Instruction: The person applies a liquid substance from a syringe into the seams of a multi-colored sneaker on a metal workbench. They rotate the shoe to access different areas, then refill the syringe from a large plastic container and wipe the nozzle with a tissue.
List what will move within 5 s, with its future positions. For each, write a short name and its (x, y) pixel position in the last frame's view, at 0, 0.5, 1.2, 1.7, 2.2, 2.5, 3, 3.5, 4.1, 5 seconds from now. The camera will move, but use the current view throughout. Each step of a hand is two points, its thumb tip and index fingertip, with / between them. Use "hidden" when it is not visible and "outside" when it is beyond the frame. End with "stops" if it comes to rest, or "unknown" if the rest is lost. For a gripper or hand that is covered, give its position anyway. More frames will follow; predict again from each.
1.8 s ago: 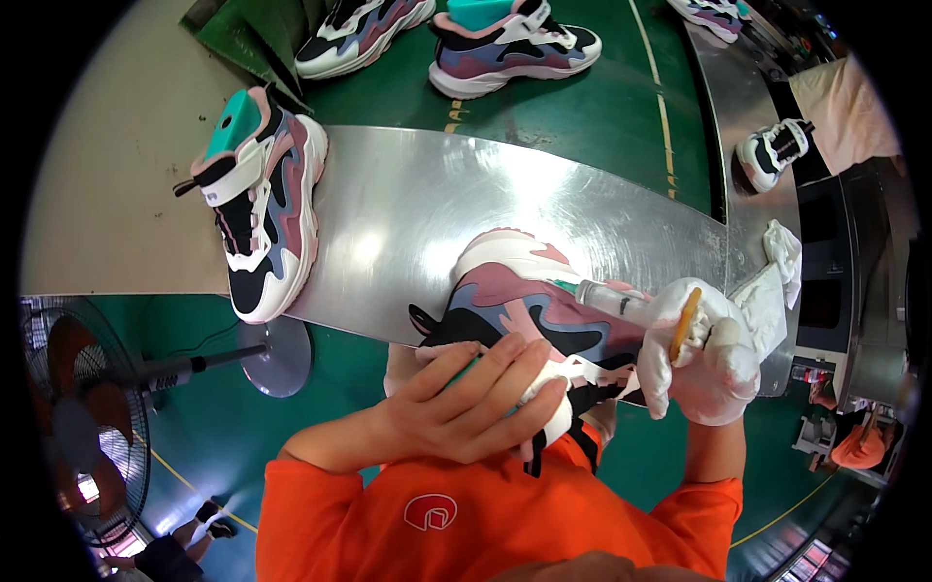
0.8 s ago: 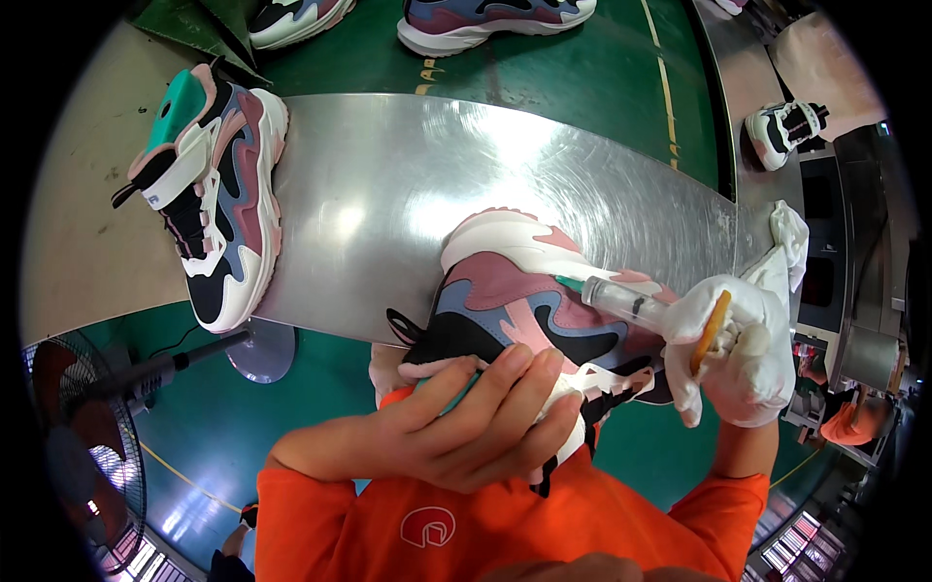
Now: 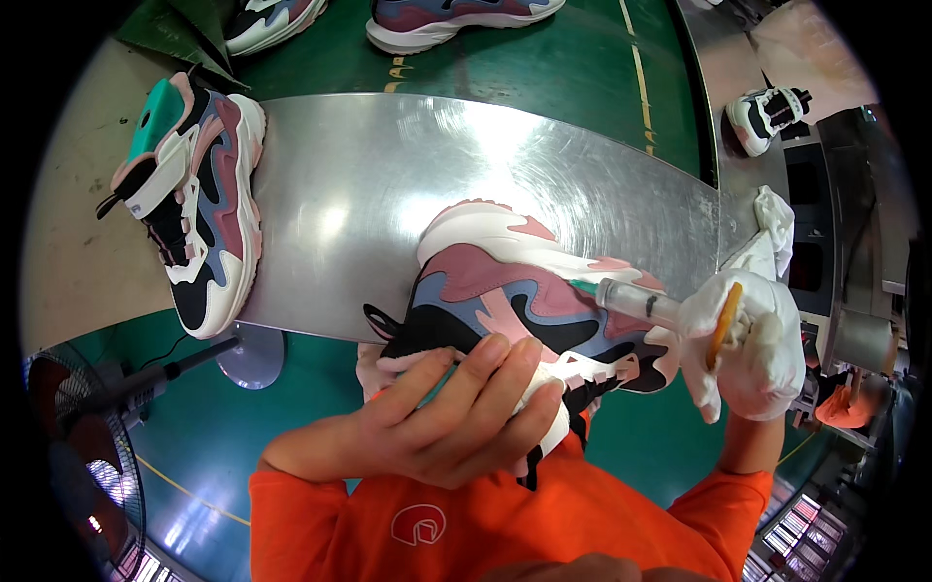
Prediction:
multi-colored sneaker with teal last: (513, 308) (518, 309) (534, 314) (535, 315) (544, 319) (543, 313) (561, 304) (573, 298) (614, 271) (591, 289)
clear syringe with teal tip: (635, 301) (661, 307) (694, 321) (707, 329) (715, 346) (718, 347) (712, 357) (709, 369) (658, 345) (750, 239)
left hand: (536, 459)/(537, 387) (519, 398)/(536, 389) (522, 433)/(523, 379) (500, 385)/(521, 371) (494, 379)/(514, 363) (506, 383)/(509, 365) (516, 373)/(530, 359) (528, 369)/(545, 345) (553, 317)/(599, 237) (532, 353)/(572, 304)
right hand: (745, 374)/(680, 318) (775, 367)/(705, 321) (780, 372)/(730, 336) (792, 377)/(737, 348) (777, 392)/(729, 358) (769, 398)/(727, 361) (737, 411)/(710, 371) (718, 437)/(702, 388) (615, 438)/(647, 389) (705, 259)/(728, 245)

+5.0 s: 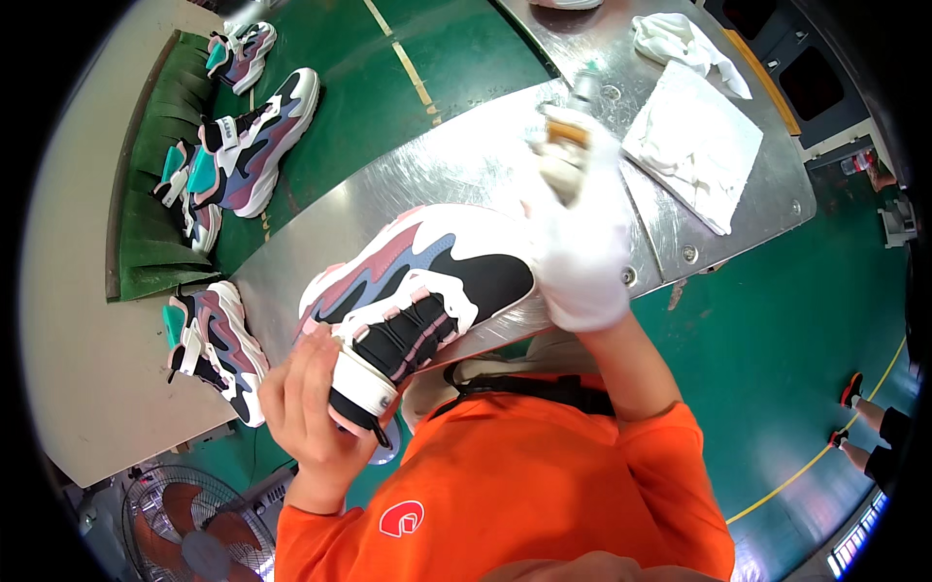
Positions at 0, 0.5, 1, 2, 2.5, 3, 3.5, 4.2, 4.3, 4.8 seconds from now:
multi-colored sneaker with teal last: (405, 298) (401, 241) (348, 261) (272, 316) (273, 289) (315, 275) (327, 276) (334, 284) (333, 286) (350, 280)
clear syringe with teal tip: (581, 99) (667, 137) (682, 179) (271, 182) (244, 213) (285, 218) (312, 225) (387, 273) (399, 275) (441, 274)
left hand: (376, 374)/(325, 337) (333, 287)/(326, 195) (426, 202)/(433, 163) (221, 233)/(258, 151) (195, 241)/(225, 183) (215, 234)/(245, 199) (219, 233)/(246, 200) (215, 237)/(248, 210) (215, 235)/(248, 209) (228, 230)/(261, 213)
right hand: (525, 177)/(566, 130) (585, 206)/(628, 163) (646, 239)/(661, 202) (566, 448)/(349, 175) (262, 276)/(306, 211) (315, 260)/(325, 226) (358, 269)/(347, 238) (467, 338)/(419, 282) (481, 346)/(431, 289) (531, 344)/(471, 290)

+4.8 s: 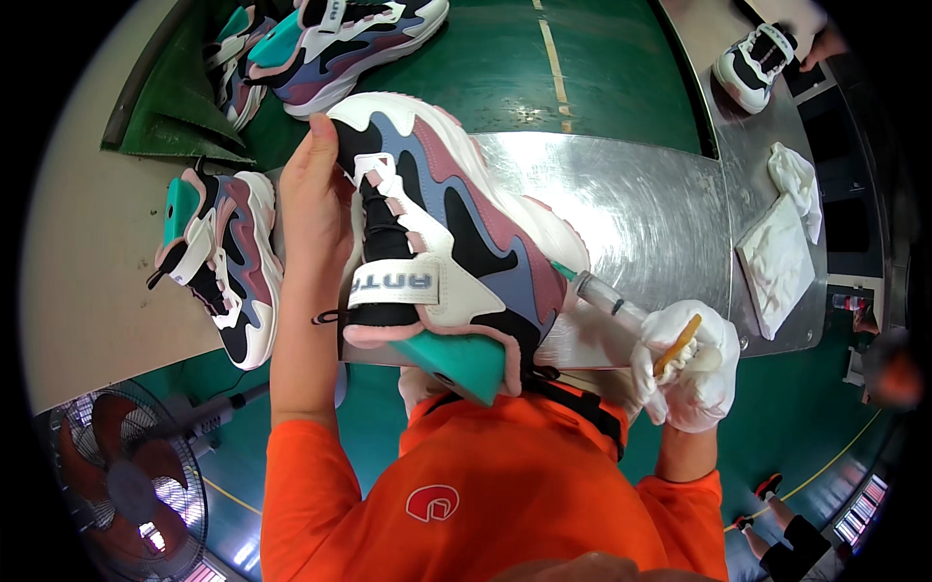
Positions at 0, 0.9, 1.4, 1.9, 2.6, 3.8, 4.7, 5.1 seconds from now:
multi-colored sneaker with teal last: (444, 244) (429, 234) (410, 213) (400, 256) (424, 275) (508, 298) (486, 286) (491, 346)
clear syringe with teal tip: (612, 303) (602, 300) (604, 285) (601, 282) (595, 279) (618, 285) (711, 293) (655, 278)
left hand: (318, 116)/(363, 116) (323, 112)/(351, 152) (345, 176)/(347, 177) (314, 282)/(311, 257) (331, 326)/(354, 323) (508, 437)/(517, 404) (492, 349)/(479, 239) (464, 399)/(462, 387)
right hand: (678, 398)/(647, 334) (630, 396)/(627, 341) (624, 386)/(625, 327) (610, 386)/(617, 324) (599, 386)/(608, 322) (644, 365)/(629, 311) (658, 396)/(699, 335) (632, 356)/(637, 329)

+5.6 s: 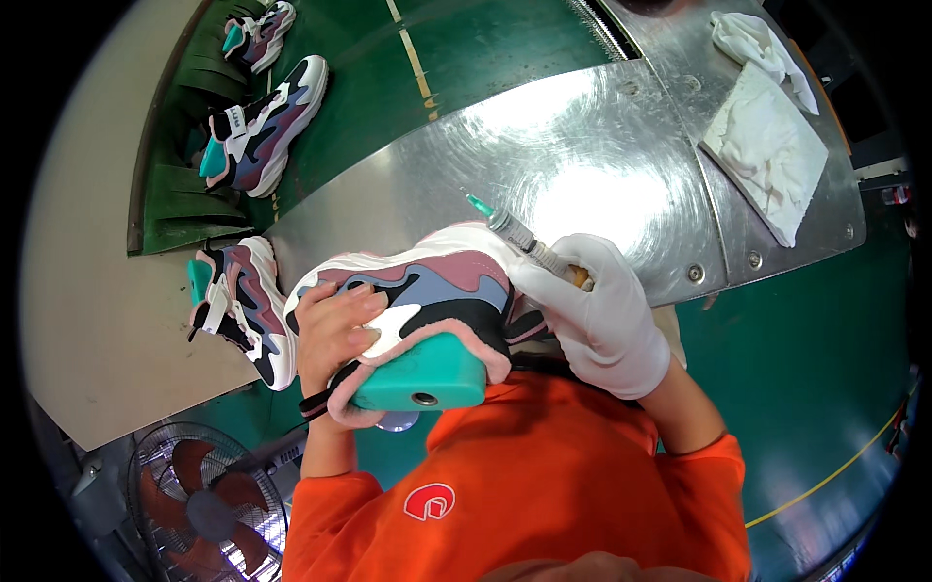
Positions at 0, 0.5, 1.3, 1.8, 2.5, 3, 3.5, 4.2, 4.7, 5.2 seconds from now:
multi-colored sneaker with teal last: (415, 313) (413, 308) (429, 264) (433, 250) (442, 251) (454, 253) (451, 254) (457, 256) (453, 254) (445, 259)
clear syringe with teal tip: (527, 243) (554, 216) (647, 188) (554, 132) (613, 137) (601, 284) (586, 279) (584, 286) (623, 192) (669, 203)
left hand: (399, 353)/(372, 337) (415, 383)/(367, 331) (391, 270)/(349, 197) (397, 253)/(361, 178) (426, 248)/(385, 181) (440, 251)/(389, 187) (446, 262)/(389, 197) (451, 264)/(393, 199) (446, 252)/(395, 192) (440, 229)/(398, 175)
right hand: (566, 300)/(516, 275) (578, 309)/(544, 261) (609, 293)/(634, 241) (542, 225)/(544, 181) (587, 226)/(597, 180) (604, 417)/(613, 331) (577, 411)/(591, 329) (568, 413)/(585, 339) (574, 302)/(610, 241) (602, 293)/(648, 238)

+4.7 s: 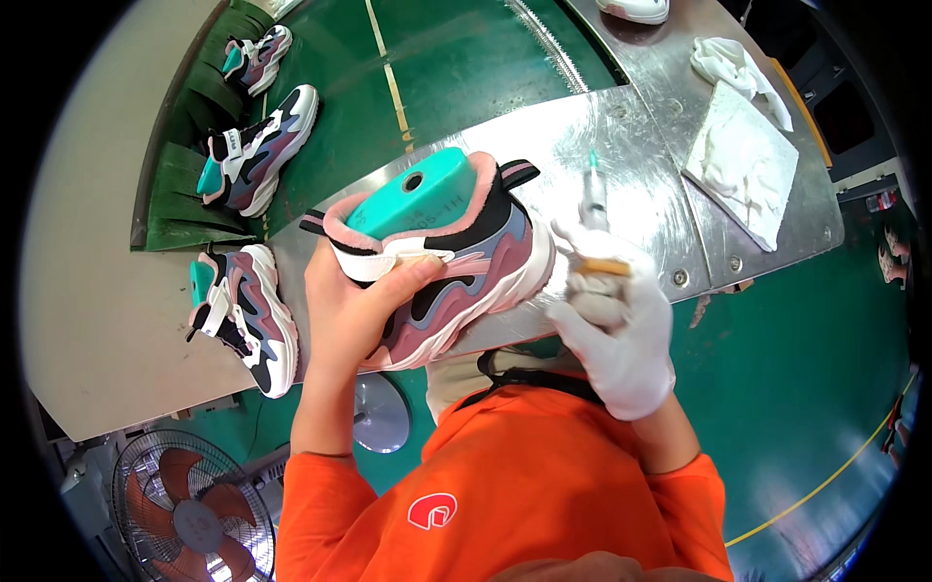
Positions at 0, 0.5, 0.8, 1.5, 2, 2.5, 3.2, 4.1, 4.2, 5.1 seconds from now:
multi-colored sneaker with teal last: (440, 262) (432, 266) (426, 258) (442, 252) (444, 261) (440, 261) (426, 255) (466, 204) (465, 201) (471, 193)
clear syringe with teal tip: (594, 204) (637, 212) (630, 184) (538, 141) (541, 149) (543, 149) (583, 183) (606, 193) (592, 181) (606, 167)
left hand: (433, 259)/(388, 205) (427, 237)/(392, 190) (410, 217)/(386, 179) (413, 233)/(380, 183) (421, 249)/(386, 188) (418, 243)/(380, 188) (421, 223)/(387, 179) (474, 217)/(409, 162) (472, 217)/(412, 163) (481, 224)/(418, 154)
right hand: (551, 307)/(583, 249) (577, 298)/(618, 245) (576, 263)/(611, 203) (543, 224)/(537, 168) (547, 230)/(538, 173) (548, 228)/(539, 178) (529, 283)/(557, 222) (636, 291)/(624, 225) (618, 279)/(608, 210) (596, 268)/(613, 195)

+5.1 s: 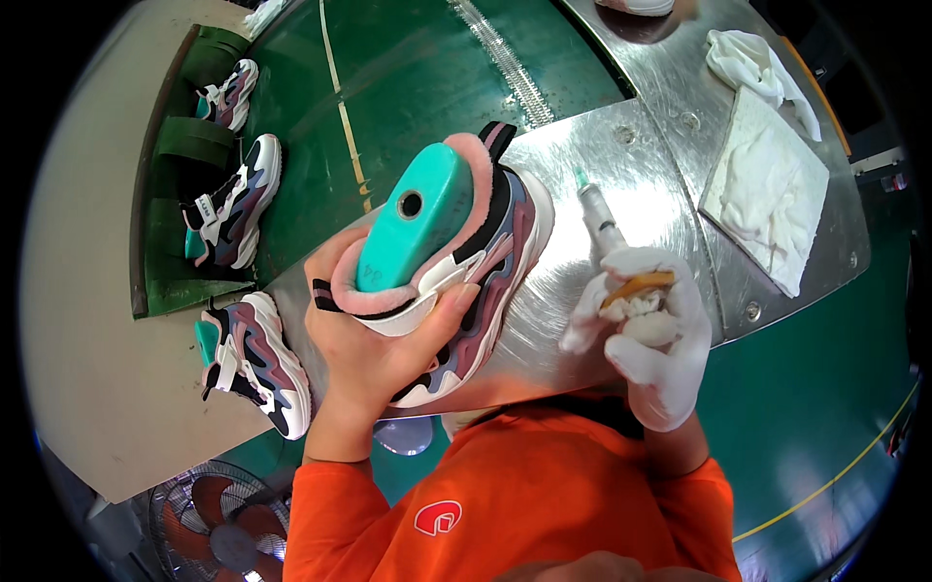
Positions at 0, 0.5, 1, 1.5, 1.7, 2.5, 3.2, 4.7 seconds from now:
multi-colored sneaker with teal last: (449, 265) (443, 458) (293, 565) (305, 544) (337, 507) (735, 390) (721, 398) (404, 63)
clear syringe with teal tip: (601, 221) (605, 116) (723, 254) (759, 227) (757, 221) (658, 355) (655, 360) (766, 293)
left hand: (464, 296)/(384, 230) (471, 413)/(390, 340) (381, 427)/(336, 440) (401, 407)/(366, 424) (416, 385)/(385, 394) (455, 406)/(456, 405) (460, 407)/(452, 404) (717, 217)/(697, 217)
right hand: (589, 341)/(609, 258) (534, 200)/(571, 147) (579, 301)/(649, 290) (695, 262)/(742, 226) (698, 268)/(740, 226) (701, 444)/(697, 386) (685, 453)/(682, 394) (727, 379)/(735, 321)

